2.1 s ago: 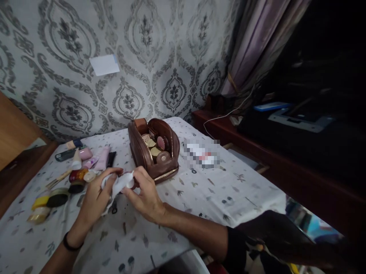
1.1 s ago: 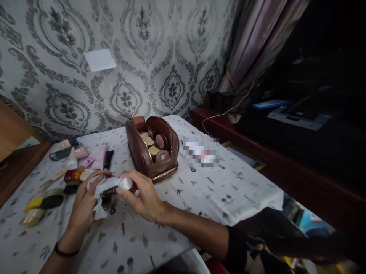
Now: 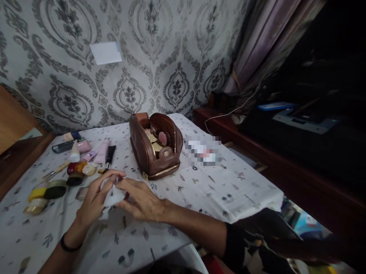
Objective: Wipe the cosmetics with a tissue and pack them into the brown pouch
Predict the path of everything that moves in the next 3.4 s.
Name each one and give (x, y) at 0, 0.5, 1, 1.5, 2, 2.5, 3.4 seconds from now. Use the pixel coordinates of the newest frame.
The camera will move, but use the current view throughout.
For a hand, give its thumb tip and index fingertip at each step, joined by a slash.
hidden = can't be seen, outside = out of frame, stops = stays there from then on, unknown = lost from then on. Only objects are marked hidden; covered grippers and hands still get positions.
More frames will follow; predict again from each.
white tissue: (112, 195) (108, 195) (104, 195) (107, 192) (104, 192) (107, 190) (100, 202)
dark red bottle with white cap: (118, 190) (117, 186) (121, 178) (121, 177) (116, 182) (121, 181) (120, 181)
right hand: (113, 204)/(113, 195) (120, 190)/(118, 180) (121, 181)/(123, 173) (121, 182)/(122, 175) (119, 191)/(113, 182) (117, 188)/(122, 177) (123, 182)/(122, 173)

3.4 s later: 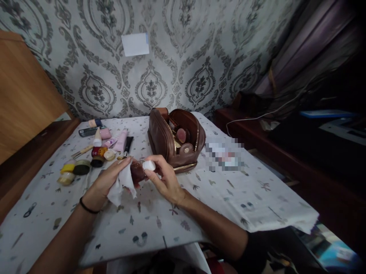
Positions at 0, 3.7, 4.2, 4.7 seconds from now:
dark red bottle with white cap: (141, 169) hidden hidden (188, 137)
right hand: (145, 170)/(144, 162) (190, 137)/(189, 143) (190, 130)/(191, 140) (194, 137)/(187, 141)

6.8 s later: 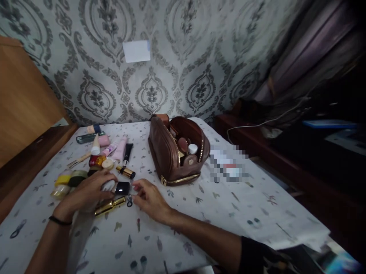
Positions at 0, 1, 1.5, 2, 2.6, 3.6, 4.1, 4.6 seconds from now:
white tissue: hidden (116, 187) (135, 186) (123, 199) (127, 196) (127, 192) (130, 192) (130, 182)
beige foundation bottle with black cap: hidden (138, 179) (142, 199) (133, 199) (137, 190) (136, 187) (141, 184) (140, 185)
right hand: (133, 198)/(130, 186) (138, 182)/(130, 180) (132, 189)/(133, 193) (127, 210)/(133, 208) (139, 184)/(136, 196) (134, 186)/(139, 195) (137, 191)/(140, 182) (134, 195)/(139, 179)

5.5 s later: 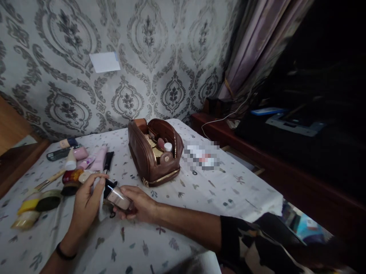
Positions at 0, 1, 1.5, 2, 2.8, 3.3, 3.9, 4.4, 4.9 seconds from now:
white tissue: (102, 201) (102, 194) (105, 192) (113, 193) (105, 202) (116, 190) (115, 201) (116, 202) (113, 204)
beige foundation bottle with black cap: (117, 196) (113, 197) (113, 199) (121, 191) (116, 192) (115, 215) (125, 194) (129, 180) (124, 185)
left hand: (104, 178)/(108, 178) (106, 179)/(107, 174) (108, 177)/(107, 171) (116, 181)/(121, 173) (110, 177)/(111, 178) (109, 185)/(108, 186) (113, 185)/(117, 181) (111, 186)/(114, 178) (115, 183)/(115, 180)
right hand: (116, 183)/(114, 197) (112, 208)/(110, 187) (109, 211)/(114, 179) (114, 204)/(120, 181) (114, 202)/(118, 190) (109, 226)/(103, 206) (111, 202)/(119, 184) (119, 192)/(122, 177) (115, 199)/(125, 189)

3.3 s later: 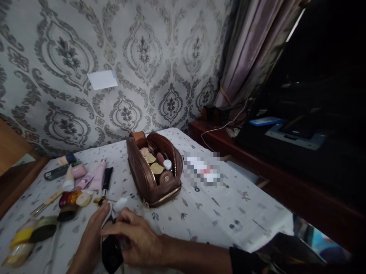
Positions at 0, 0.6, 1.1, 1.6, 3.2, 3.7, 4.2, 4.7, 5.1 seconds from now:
white tissue: (114, 213) (112, 228) (114, 229) (111, 232) (112, 222) (111, 215) (110, 227) (107, 224) (107, 219)
beige foundation bottle with black cap: (113, 245) (123, 221) (127, 206) (122, 212) (119, 211) (121, 210) (123, 205) (119, 214) (120, 216)
left hand: (106, 209)/(106, 209) (111, 211)/(116, 203) (108, 212)/(113, 199) (113, 208)/(113, 202) (111, 206)/(114, 194) (112, 210)/(118, 201) (117, 209)/(123, 201) (110, 208)/(111, 206) (111, 212)/(112, 207)
right hand: (106, 261)/(99, 237) (108, 236)/(117, 210) (116, 221)/(119, 202) (112, 229)/(123, 215) (114, 217)/(120, 205) (115, 217)/(119, 205) (120, 209)/(127, 199) (115, 217)/(120, 200) (115, 216)/(120, 202)

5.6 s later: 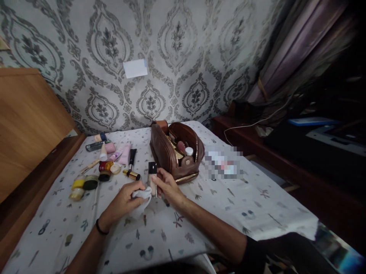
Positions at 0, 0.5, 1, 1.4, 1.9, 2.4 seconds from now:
white tissue: (142, 199) (136, 190) (135, 192) (137, 198) (141, 199) (141, 199)
beige foundation bottle with black cap: (153, 179) (147, 186) (148, 194) (151, 182) (145, 184) (145, 184)
left hand: (146, 196)/(143, 196) (141, 183)/(141, 181) (140, 183)/(142, 178) (145, 192)/(144, 185) (144, 182)/(144, 179) (146, 188)/(147, 180)
right hand: (152, 175)/(153, 175) (147, 185)/(144, 178) (141, 192)/(143, 185) (147, 179)/(149, 179) (148, 180)/(145, 184) (146, 189)/(143, 182)

